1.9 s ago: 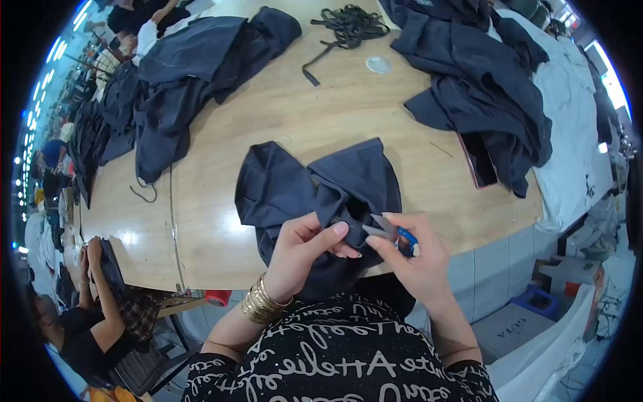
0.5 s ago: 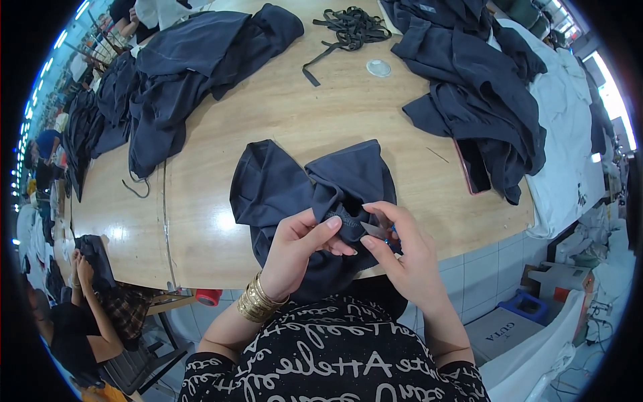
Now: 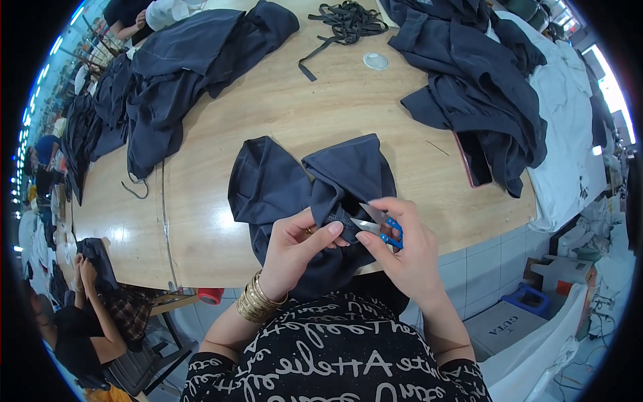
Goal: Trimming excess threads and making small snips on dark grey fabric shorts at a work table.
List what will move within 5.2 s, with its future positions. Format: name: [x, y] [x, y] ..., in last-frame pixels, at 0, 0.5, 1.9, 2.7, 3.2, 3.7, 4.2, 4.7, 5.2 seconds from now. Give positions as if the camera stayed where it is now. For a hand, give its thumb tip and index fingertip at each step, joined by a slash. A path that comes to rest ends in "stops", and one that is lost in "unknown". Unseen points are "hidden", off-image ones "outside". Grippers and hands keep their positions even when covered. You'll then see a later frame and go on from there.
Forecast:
dark grey shorts: [311, 201] [312, 201] [314, 202] [313, 202] [311, 207] [308, 216] [313, 229] [318, 231] [312, 224]
blue-handled thread snips: [382, 227] [368, 234] [371, 225] [366, 231] [393, 217] [330, 182] [403, 191] [409, 194] [438, 216]
left hand: [336, 227]/[342, 223] [326, 219]/[329, 224] [333, 228]/[337, 229] [328, 224]/[335, 223] [326, 235]/[330, 240] [295, 184]/[297, 170] [334, 204]/[344, 209] [333, 205]/[346, 212] [281, 201]/[286, 197]
right hand: [362, 232]/[376, 200] [351, 240]/[361, 216] [357, 230]/[362, 222] [353, 232]/[363, 218] [372, 214]/[385, 203] [325, 183]/[334, 175] [380, 183]/[375, 183] [386, 189]/[382, 189] [415, 221]/[415, 217]

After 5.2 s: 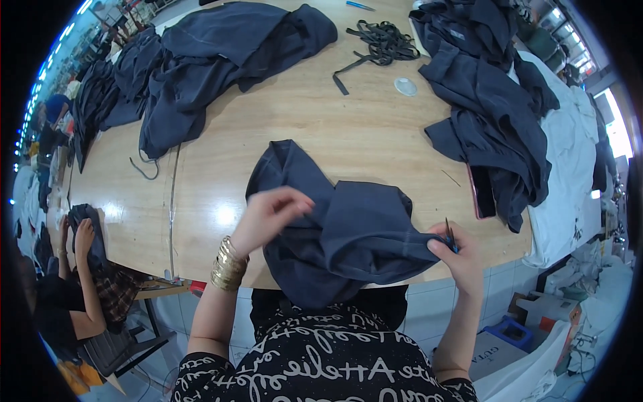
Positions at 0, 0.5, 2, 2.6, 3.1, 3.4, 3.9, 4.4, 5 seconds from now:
dark grey shorts: [332, 233] [330, 231] [334, 224] [341, 224] stops
blue-handled thread snips: [451, 239] [492, 232] [387, 229] [394, 230] [380, 231] [384, 224] [382, 238] [367, 235] [365, 235]
left hand: [304, 206]/[308, 203] [288, 163]/[288, 164] [315, 220]/[325, 201] [319, 223]/[326, 203] [338, 229]/[337, 211] [335, 226]/[336, 213] stops
right hand: [430, 241]/[430, 238] [470, 225]/[471, 217] [366, 223]/[373, 213] [368, 223]/[373, 215] [355, 226]/[360, 224] [359, 226]/[361, 227] [363, 235]/[375, 224] [353, 237]/[367, 229] [352, 236]/[365, 230]

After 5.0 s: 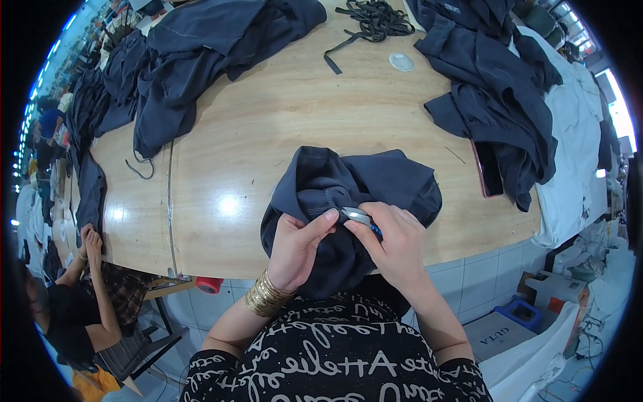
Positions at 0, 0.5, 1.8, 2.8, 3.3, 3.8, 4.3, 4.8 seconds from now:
blue-handled thread snips: [365, 220] [391, 213] [366, 226] [360, 223] [361, 222] stops
left hand: [328, 213]/[330, 196] [328, 223]/[326, 205] [326, 221]/[325, 206] [325, 223]/[327, 211] [326, 220]/[328, 209] stops
right hand: [351, 222]/[365, 215] [355, 215]/[365, 188] [350, 233]/[360, 206] [350, 229]/[362, 208] unknown

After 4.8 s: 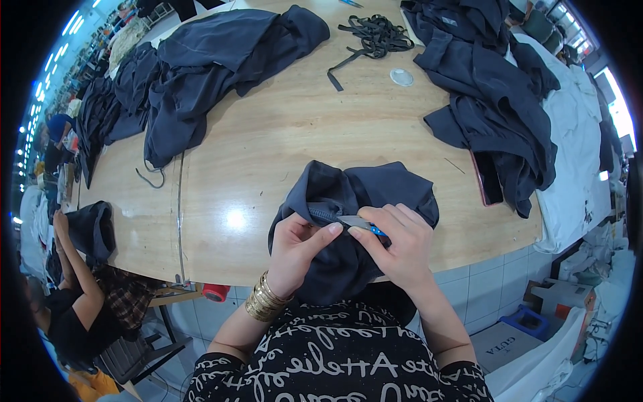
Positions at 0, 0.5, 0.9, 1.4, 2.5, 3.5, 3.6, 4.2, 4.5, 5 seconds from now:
dark grey shorts: [347, 221] [345, 225] [342, 232] [355, 223] [364, 215] [376, 210] [376, 211] [339, 213] [348, 215] [340, 217]
blue-handled thread snips: [365, 225] [440, 200] [360, 163] [419, 123] [414, 206] [397, 206] [397, 207] [494, 204] [456, 231] [426, 226]
left hand: [336, 226]/[336, 214] [273, 235]/[271, 231] [312, 170]/[315, 159] [301, 143]/[324, 150] [350, 185]/[357, 177] [361, 199]/[372, 193] [360, 199]/[371, 192] [231, 186]/[225, 173] [260, 184]/[258, 168] [286, 178]/[281, 164]
right hand: [357, 229]/[367, 215] [414, 196]/[416, 197] [344, 172]/[350, 168] [391, 126]/[387, 127] [392, 207]/[407, 189] [389, 209]/[406, 195] [389, 209]/[406, 196] [484, 199]/[494, 198] [447, 228]/[456, 225] [413, 228]/[419, 221]

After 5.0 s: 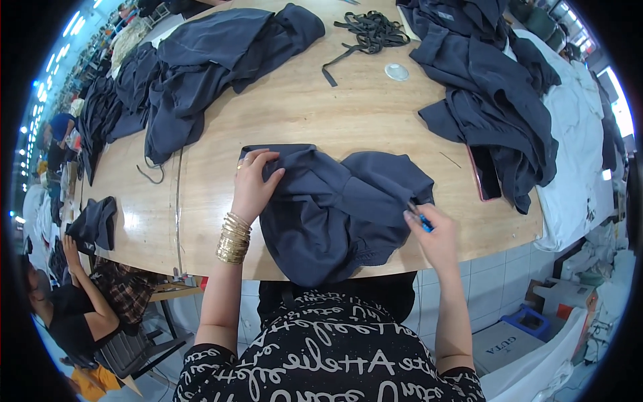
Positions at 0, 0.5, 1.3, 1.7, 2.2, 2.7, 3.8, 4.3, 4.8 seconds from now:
dark grey shorts: [334, 209] [332, 204] [322, 160] [315, 170] [313, 169] [313, 169] [316, 179] stops
blue-handled thread snips: [421, 219] [425, 205] [363, 195] [397, 209] [375, 233] [360, 243] [357, 230] stops
left hand: [281, 171]/[276, 157] [305, 183]/[294, 166] [301, 185]/[292, 156] [267, 193]/[265, 177] [346, 303]/[358, 297] [335, 273]/[342, 279] [303, 217]/[320, 212] [306, 219]/[327, 214] [307, 218]/[334, 218]
right hand: [408, 221]/[414, 215] [416, 208]/[421, 199] [371, 193]/[361, 172] [401, 203]/[390, 186] [366, 225]/[367, 213] [359, 237]/[355, 228] [345, 237]/[359, 218] [343, 237]/[360, 219] [348, 236]/[364, 219]

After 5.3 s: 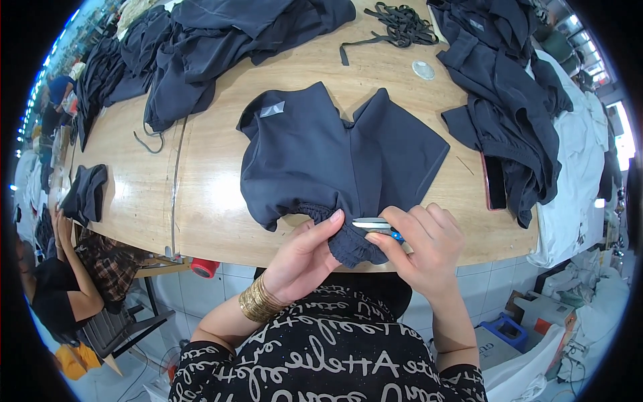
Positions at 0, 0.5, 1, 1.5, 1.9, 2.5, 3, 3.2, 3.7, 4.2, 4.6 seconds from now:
dark grey shorts: [340, 173] [338, 173] [339, 171] [344, 173] [365, 194] [374, 190] [363, 188] [367, 188] [351, 193] [350, 198] [375, 186]
blue-handled thread snips: [380, 228] [405, 225] [417, 253] [401, 219] [502, 189] [502, 188] [411, 184] [461, 172] [508, 183] [390, 187] [507, 169]
left hand: [332, 211]/[359, 215] [335, 209]/[359, 209] [334, 215]/[354, 212] [309, 202]/[323, 186] [261, 178]/[284, 177] [271, 174]/[291, 172] [329, 190]/[350, 188] [298, 178]/[317, 173] [222, 159]/[237, 156] [323, 172]/[339, 167] [238, 162]/[255, 159]
right hand: [372, 235]/[391, 217] [382, 229]/[401, 210] [390, 237]/[393, 229] [370, 217]/[374, 213] [471, 198]/[465, 184] [475, 188]/[468, 178] [393, 184]/[393, 161] [423, 197]/[425, 187] [481, 189]/[484, 188] [373, 202]/[368, 173] [485, 171]/[478, 141]

